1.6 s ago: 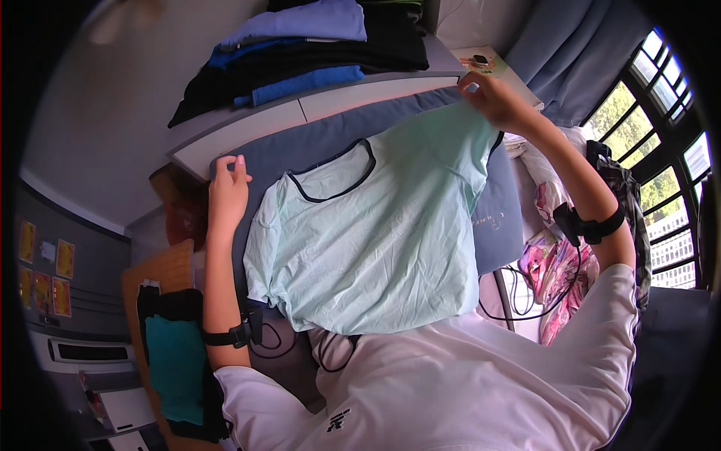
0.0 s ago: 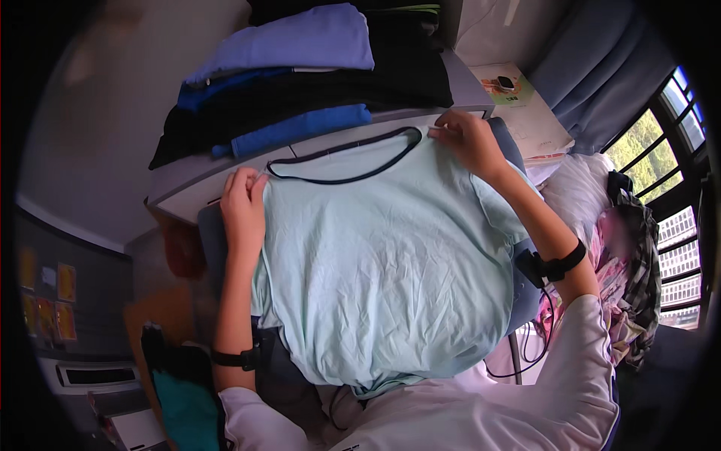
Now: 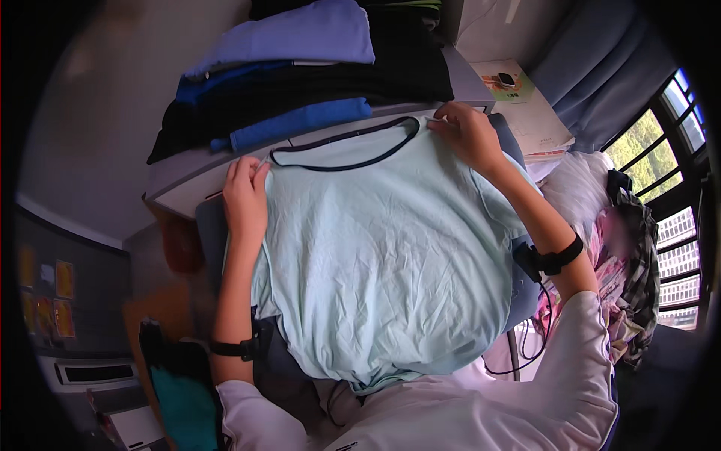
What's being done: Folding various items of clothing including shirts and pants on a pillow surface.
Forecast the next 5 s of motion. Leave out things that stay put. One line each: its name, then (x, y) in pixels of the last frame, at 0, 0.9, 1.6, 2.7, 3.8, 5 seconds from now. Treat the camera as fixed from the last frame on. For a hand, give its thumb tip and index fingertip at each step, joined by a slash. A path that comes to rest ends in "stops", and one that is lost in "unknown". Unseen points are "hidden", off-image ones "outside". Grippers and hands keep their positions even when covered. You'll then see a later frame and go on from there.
mint green T-shirt with dark trim: (381, 254) (385, 274) (398, 281) (425, 338) (413, 331) (402, 244)
left hand: (269, 169)/(259, 169) (196, 223)/(203, 223) (363, 393)/(351, 386) outside/(297, 450) (241, 394)/(223, 387) (315, 367)/(303, 332)
right hand: (433, 130)/(440, 123) (517, 132)/(519, 122) (478, 347)/(477, 339) (521, 389)/(517, 334) (588, 313)/(575, 304) (517, 293)/(504, 273)

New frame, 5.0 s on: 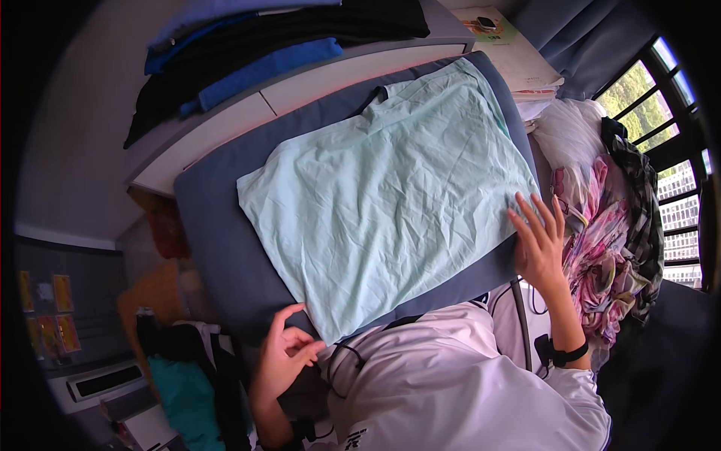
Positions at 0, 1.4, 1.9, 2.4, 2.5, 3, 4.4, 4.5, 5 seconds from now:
mint green T-shirt with dark trim: (389, 192) (424, 176) (428, 174) (421, 174) (419, 175) (118, 344) (173, 409) (171, 405) (177, 407)
lavender T-shirt with CHINA print: (231, 9) (231, 9) (231, 9) (231, 9) (231, 9) (231, 9) (231, 9) (231, 9) outside
left hand: (309, 337)/(291, 299) (311, 134)/(291, 120) (342, 149)/(336, 151) (354, 137)/(348, 127) (349, 137)/(344, 124) (127, 403)/(117, 384) (177, 356)/(175, 360) (179, 362)/(175, 366) (188, 360)/(191, 362)
right hand: (520, 238)/(504, 215) (537, 210)/(551, 191) (515, 183)/(520, 156) (464, 266)/(467, 223) (443, 284)/(432, 239) (414, 237)/(399, 210) (424, 227)/(409, 201) (428, 167)/(414, 147) outside

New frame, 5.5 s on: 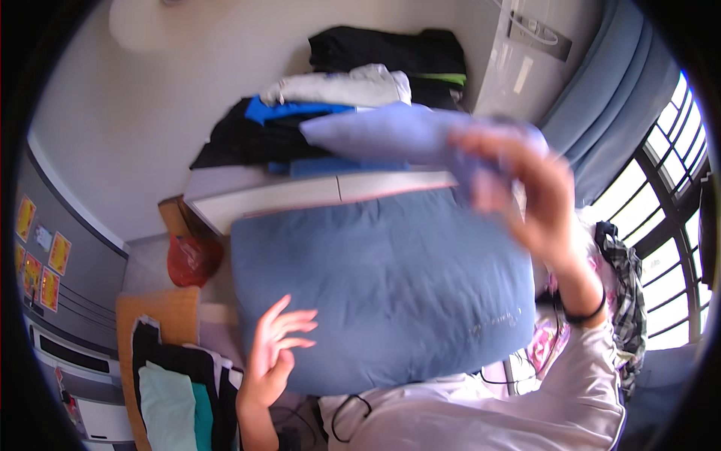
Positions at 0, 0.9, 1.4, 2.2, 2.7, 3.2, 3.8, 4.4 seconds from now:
lavender T-shirt with CHINA print: (417, 135) (386, 304) (372, 305) (382, 333) (379, 334) (372, 318) (382, 314) (375, 313)
left hand: (286, 349)/(283, 300) (264, 346)/(264, 337) (326, 294)/(318, 281) (327, 410)/(332, 399) (274, 274)/(265, 273) (201, 302)/(221, 302) (193, 321)/(195, 316) (195, 302)/(191, 291)
right hand: (474, 203)/(458, 163) (473, 265)/(467, 242) (441, 258)/(443, 244) (524, 380)/(514, 370) (448, 233)/(449, 222) (500, 196)/(509, 192) (515, 200)/(517, 196) (455, 209)/(452, 187)

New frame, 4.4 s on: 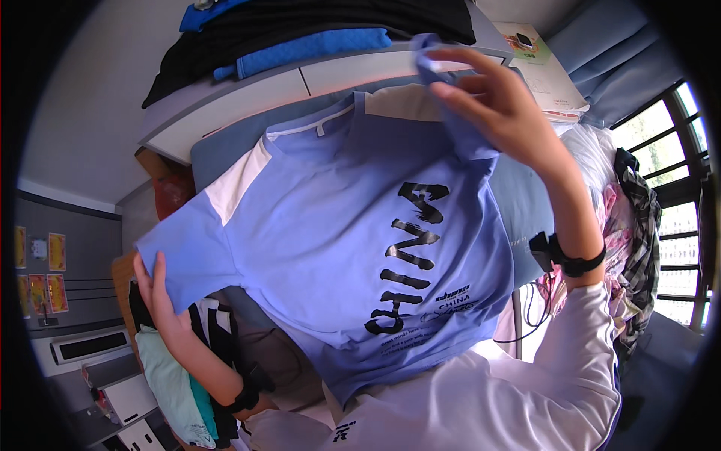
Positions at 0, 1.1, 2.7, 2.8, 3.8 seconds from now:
lavender T-shirt with CHINA print: (355, 231) (374, 275) (385, 203) stops
left hand: (156, 251)/(154, 239) (305, 407)/(309, 393) (277, 308)/(259, 285) (272, 300)/(258, 276) (341, 186)/(338, 185)
right hand: (456, 90)/(450, 65) (513, 321)/(520, 316) (471, 278)/(446, 263) (452, 291)/(426, 278) (572, 209)/(579, 198)

